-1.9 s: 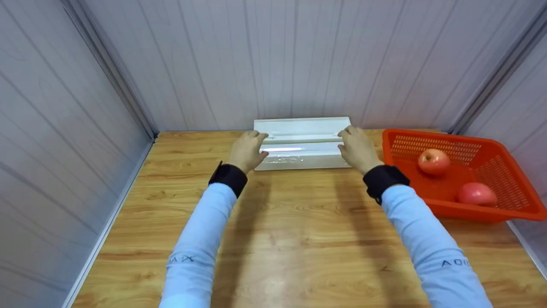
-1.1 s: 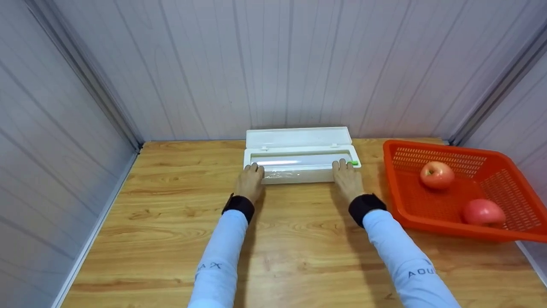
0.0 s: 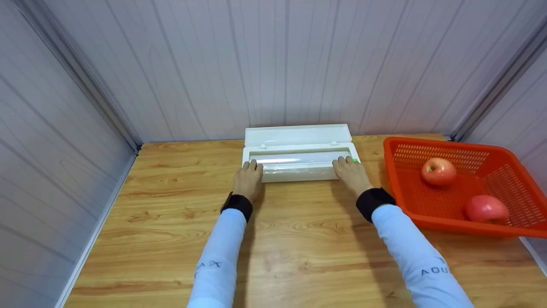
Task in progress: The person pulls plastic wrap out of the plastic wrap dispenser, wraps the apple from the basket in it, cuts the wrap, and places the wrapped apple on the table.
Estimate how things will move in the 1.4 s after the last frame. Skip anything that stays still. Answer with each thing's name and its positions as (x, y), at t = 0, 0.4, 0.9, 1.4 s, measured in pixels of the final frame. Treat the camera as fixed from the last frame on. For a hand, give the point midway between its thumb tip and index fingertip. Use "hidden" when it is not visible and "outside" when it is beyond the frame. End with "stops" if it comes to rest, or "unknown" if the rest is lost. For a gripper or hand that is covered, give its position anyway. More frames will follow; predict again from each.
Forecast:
clear plastic wrap sheet: (298, 168) (302, 159) (303, 152) (303, 147)
left hand: (255, 169) (258, 158) (256, 150) (256, 139)
right hand: (338, 164) (346, 150) (347, 142) (347, 133)

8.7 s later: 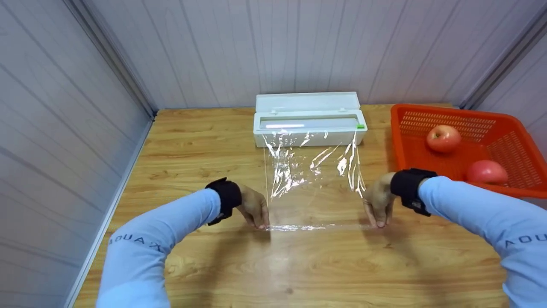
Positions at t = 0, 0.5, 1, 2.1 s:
clear plastic wrap sheet: (315, 180) (315, 187) (314, 191) (316, 193)
left hand: (261, 227) (261, 233) (260, 242) (271, 224)

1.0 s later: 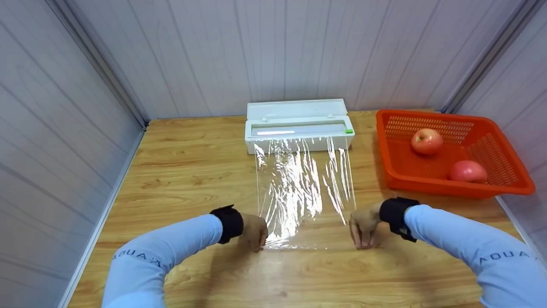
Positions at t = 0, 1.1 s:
left hand: (254, 246) (264, 228)
right hand: (360, 244) (345, 217)

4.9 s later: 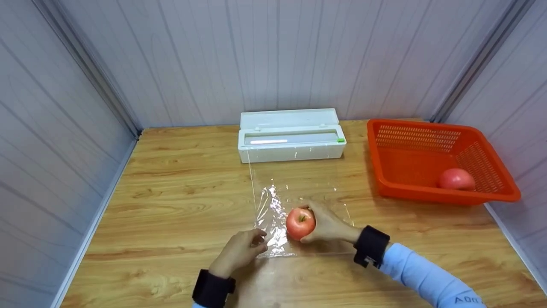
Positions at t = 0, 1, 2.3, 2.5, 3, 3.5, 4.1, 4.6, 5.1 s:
clear plastic wrap sheet: (299, 202) (300, 202) (300, 199) (300, 198) (299, 193) (298, 189) (297, 185) (298, 183) (296, 179)
red apple with yellowish top: (301, 223) (302, 227) (302, 227) (302, 227) (300, 223) (299, 215) (299, 210) (301, 208) (299, 199)
left hand: (265, 239) (266, 250) (279, 234) (282, 231) (285, 222) (284, 208) unknown
right hand: (296, 222) (305, 224) (316, 239) (312, 233) (308, 224) (304, 208) (305, 200) (305, 195) (314, 187)

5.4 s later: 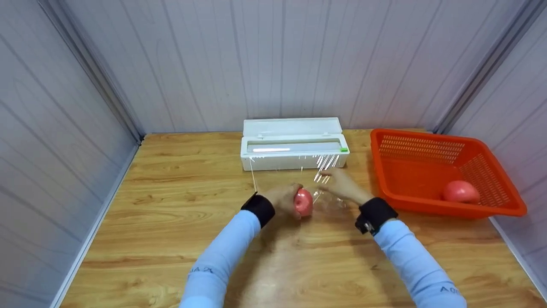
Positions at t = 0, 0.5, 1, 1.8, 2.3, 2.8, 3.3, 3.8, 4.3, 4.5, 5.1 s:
clear plastic wrap sheet: (298, 186) (298, 181) (296, 181) (295, 181) (295, 179) (296, 177) (296, 171) stops
red apple with yellowish top: (299, 203) (299, 196) (298, 197) (297, 197) (299, 195) (300, 188) (299, 181) (297, 178) (298, 175) stops
left hand: (298, 201) (299, 197) (258, 176) (241, 186) (296, 197) (298, 185) (298, 178) (294, 176) (291, 172) stops
right hand: (313, 182) (298, 197) (298, 197) (298, 196) (297, 194) (301, 183) (300, 180) (298, 177) (297, 172) stops

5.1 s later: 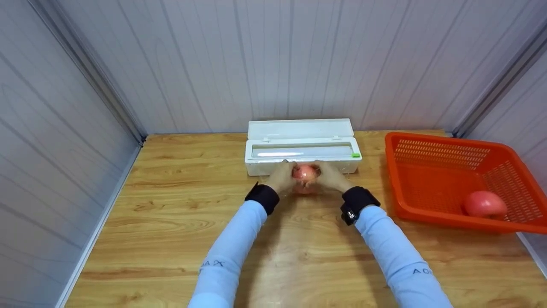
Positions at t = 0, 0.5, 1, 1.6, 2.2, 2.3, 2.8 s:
right hand: (304, 174) (305, 173) (306, 172) (304, 173) (304, 174) (305, 174) (319, 163)

